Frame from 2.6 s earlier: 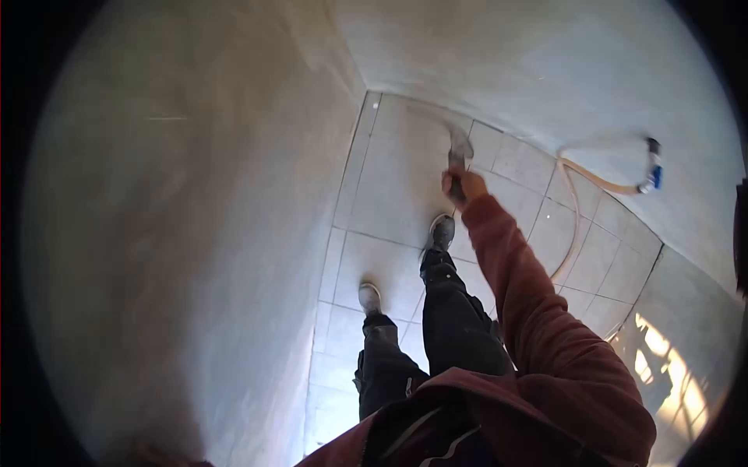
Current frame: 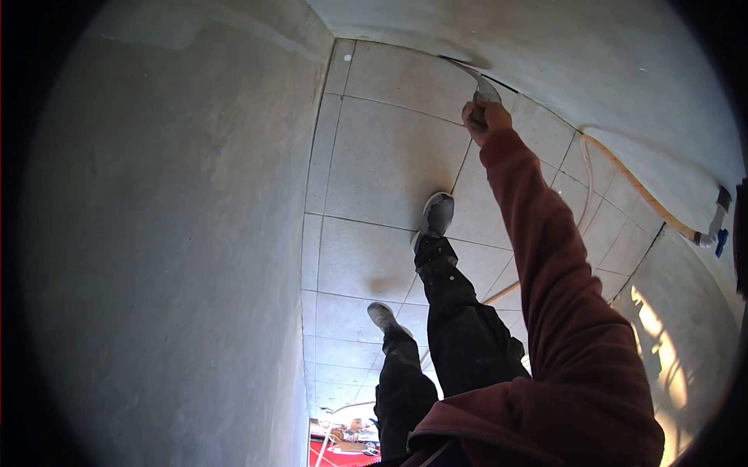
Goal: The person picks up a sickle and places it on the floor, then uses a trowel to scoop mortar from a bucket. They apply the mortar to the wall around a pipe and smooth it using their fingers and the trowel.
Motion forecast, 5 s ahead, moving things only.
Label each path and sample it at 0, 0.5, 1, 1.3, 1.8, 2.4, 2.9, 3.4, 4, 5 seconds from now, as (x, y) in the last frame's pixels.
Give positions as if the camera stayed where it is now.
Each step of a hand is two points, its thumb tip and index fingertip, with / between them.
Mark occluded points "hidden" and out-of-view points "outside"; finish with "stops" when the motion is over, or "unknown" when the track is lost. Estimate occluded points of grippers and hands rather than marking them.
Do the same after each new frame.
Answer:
curved metal sickle: hidden hidden hidden (461, 342) (421, 393) (401, 412) (412, 413) (443, 383) (428, 370) (427, 370)

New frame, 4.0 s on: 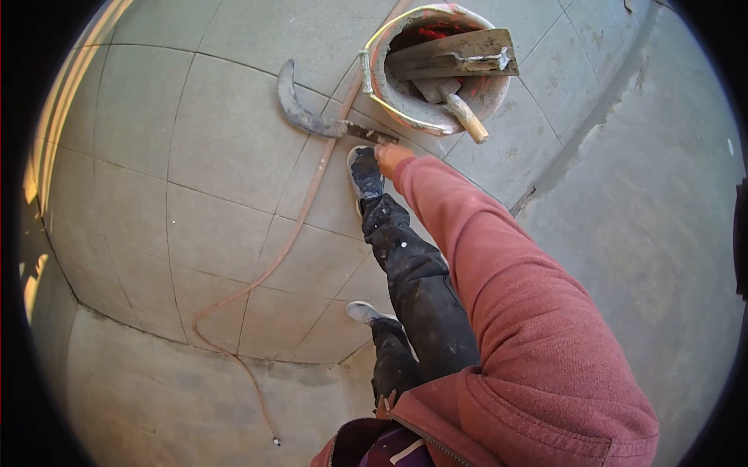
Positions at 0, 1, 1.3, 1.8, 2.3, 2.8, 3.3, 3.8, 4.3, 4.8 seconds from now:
mason's trowel with pale wooden handle: (448, 97) (448, 97) (443, 96) (442, 72) (432, 76) (435, 82) (426, 88) (433, 89) (415, 254) outside
rectangular plastering float: (456, 56) (485, 73) (479, 72) (479, 72) (479, 72) (479, 72) (479, 72) (479, 72) (479, 72) hidden
left hand: (394, 406)/(389, 395) (392, 399)/(376, 378) (392, 395)/(377, 376) (388, 392)/(376, 373) (396, 397)/(380, 377) unknown
right hand: (384, 159)/(382, 153) (496, 99)/(498, 90) (457, 124)/(469, 114) (465, 115)/(474, 103) (436, 111)/(449, 106) (455, 117)/(457, 104) (455, 118)/(455, 105) (468, 136)/(474, 122) (458, 374)/(462, 351) outside

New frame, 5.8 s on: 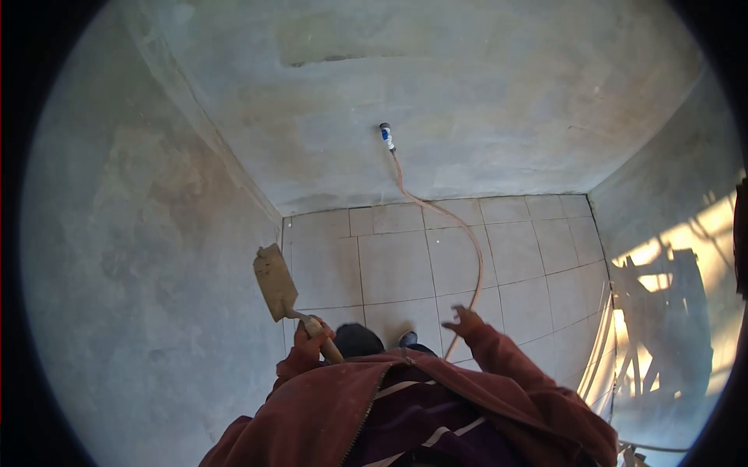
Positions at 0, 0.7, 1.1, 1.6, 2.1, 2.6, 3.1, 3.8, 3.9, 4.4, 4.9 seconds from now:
mason's trowel with pale wooden handle: (280, 294) (239, 205) (238, 197) (244, 183) (248, 177) (254, 170) (261, 167) (256, 156) (257, 155) (250, 159) (251, 162)
left hand: (328, 331)/(320, 322) (276, 225)/(269, 220) (280, 213)/(271, 209) (287, 200)/(278, 197) (292, 194)/(283, 190) (299, 187)/(290, 184) (295, 190)/(288, 186) (273, 186)/(272, 180) (273, 187)/(271, 180) (269, 192)/(267, 185) (268, 197)/(266, 189)
right hand: (442, 325)/(454, 307) (374, 140)/(390, 136) (387, 147)/(392, 148) (384, 150)/(384, 149) (389, 145)/(387, 151) (395, 190)/(412, 187) (385, 192)/(392, 191) (266, 141)/(255, 120) (266, 142)/(255, 121) (338, 144)/(347, 137) (365, 151)/(377, 145)

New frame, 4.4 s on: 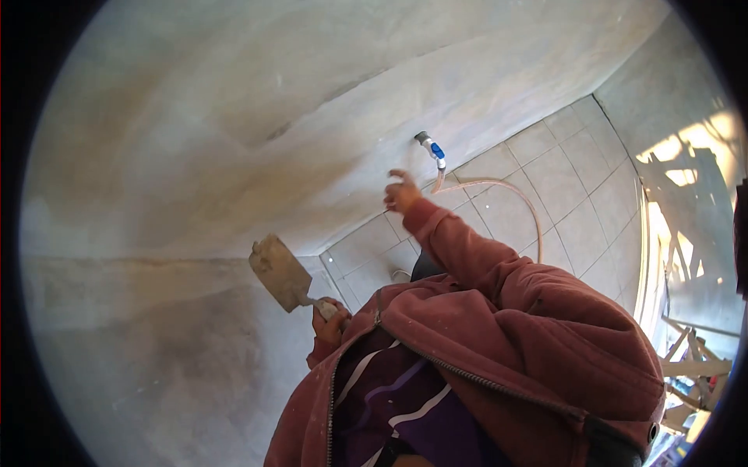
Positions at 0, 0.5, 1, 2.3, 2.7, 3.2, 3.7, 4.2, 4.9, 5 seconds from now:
right hand: (383, 193)/(387, 174) (393, 161)/(403, 147) (399, 165)/(411, 146) (397, 164)/(408, 144) (401, 158)/(412, 140) (404, 154)/(413, 140) (413, 164)/(420, 140) (406, 166)/(407, 147) (316, 265)/(280, 255) (317, 265)/(281, 255)

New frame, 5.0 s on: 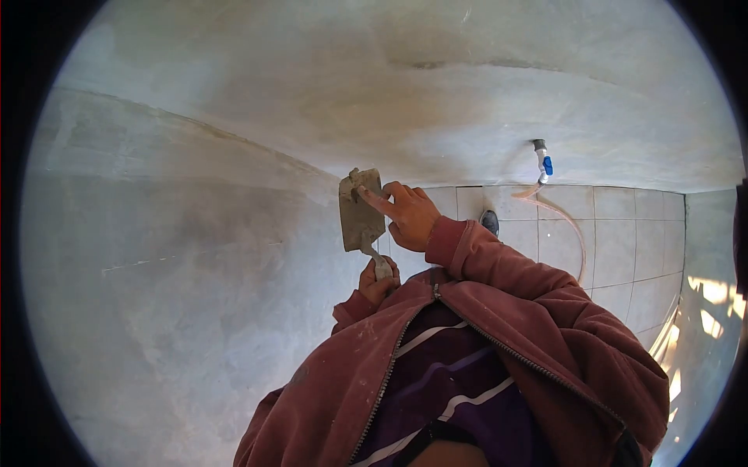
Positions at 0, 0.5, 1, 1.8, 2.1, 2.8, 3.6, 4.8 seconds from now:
right hand: (399, 218)/(368, 192) (455, 197)/(453, 179) (512, 155)/(534, 143) (516, 158)/(535, 142) (524, 149)/(544, 142) (525, 144)/(547, 142) (504, 153)/(521, 139) (421, 217)/(392, 188)

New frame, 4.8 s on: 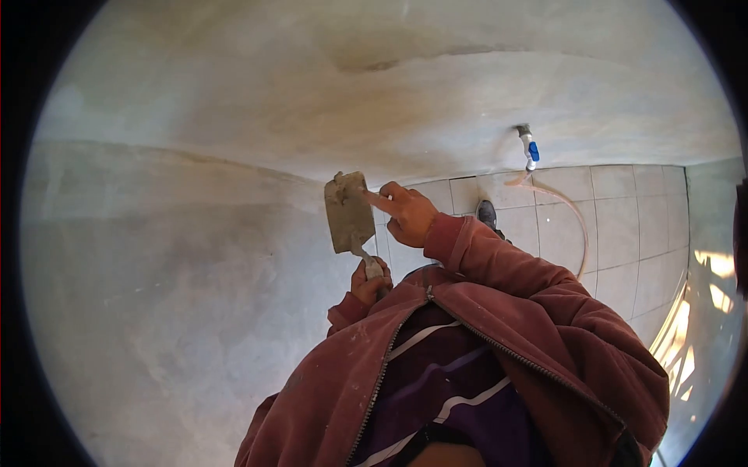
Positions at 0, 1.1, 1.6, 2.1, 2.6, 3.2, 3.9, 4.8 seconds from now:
right hand: (400, 216)/(368, 191) (479, 164)/(490, 147) (493, 133)/(517, 133) (491, 144)/(515, 136) (499, 141)/(514, 130) (494, 142)/(515, 130) (499, 141)/(514, 132) (399, 217)/(367, 192)

